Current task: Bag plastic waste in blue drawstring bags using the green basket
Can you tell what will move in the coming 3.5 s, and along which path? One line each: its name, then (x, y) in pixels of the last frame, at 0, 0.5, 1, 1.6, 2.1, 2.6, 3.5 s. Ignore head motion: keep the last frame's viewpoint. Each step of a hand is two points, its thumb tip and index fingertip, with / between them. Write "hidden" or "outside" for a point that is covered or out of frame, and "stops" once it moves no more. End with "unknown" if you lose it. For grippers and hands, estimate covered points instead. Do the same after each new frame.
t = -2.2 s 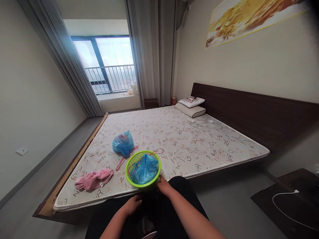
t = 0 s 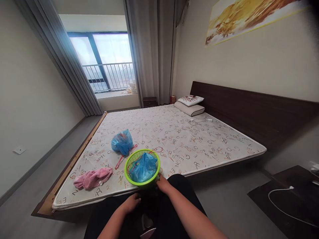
blue drawstring bag: (143, 167) (143, 168) (143, 168) (143, 167) (144, 170) (130, 166) (101, 158)
left hand: (142, 202)/(143, 199) (138, 204)/(142, 199) (138, 204)/(143, 199) (139, 202)/(142, 199) (134, 183)/(133, 175) (138, 183)/(136, 174) (129, 179)/(131, 175)
right hand: (156, 181)/(155, 173) (155, 181)/(155, 173) (155, 181)/(155, 173) (159, 175)/(157, 171) (145, 169)/(142, 159) unknown

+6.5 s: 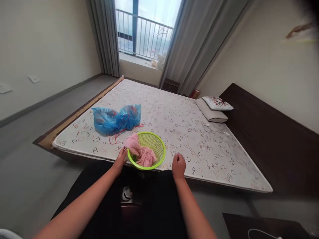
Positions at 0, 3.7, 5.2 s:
green plastic basket: (147, 151) (181, 148) (181, 148)
blue drawstring bag: (130, 117) (130, 117) (140, 147)
pink cloth: (141, 152) (88, 141) (89, 145)
left hand: (126, 148)/(128, 145) (102, 151)/(98, 146) (137, 169)/(136, 167)
right hand: (175, 153)/(171, 157) (169, 160)/(170, 158) (144, 161)/(147, 157)

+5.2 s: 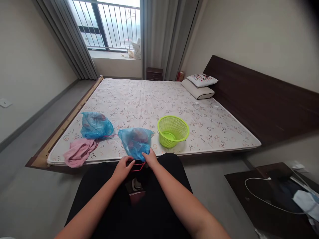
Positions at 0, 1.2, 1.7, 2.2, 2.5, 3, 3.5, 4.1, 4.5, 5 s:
left hand: (135, 161)/(134, 161) (132, 155)/(132, 159) (132, 158)/(127, 160) (129, 159)/(129, 155) (132, 159)/(131, 161) (128, 153)/(127, 152) (138, 161)/(136, 160) (134, 159)/(132, 158) (133, 157)/(131, 155) (132, 156)/(129, 152)
right hand: (141, 153)/(143, 149) (136, 159)/(136, 153) (147, 153)/(145, 151) (136, 156)/(140, 144) (138, 156)/(139, 153) (149, 151)/(149, 149) (138, 161)/(139, 156) (146, 151)/(148, 149) (148, 151)/(150, 149) (140, 157)/(140, 147)

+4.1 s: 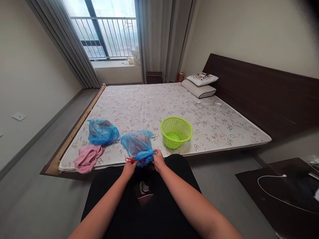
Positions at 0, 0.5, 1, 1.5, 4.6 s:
left hand: (140, 161)/(138, 161) (138, 160)/(137, 158) (138, 159)/(134, 155) unknown
right hand: (151, 153)/(153, 151) (153, 153)/(155, 151) (146, 159)/(144, 149) (159, 151)/(157, 149) (154, 147)/(153, 146)

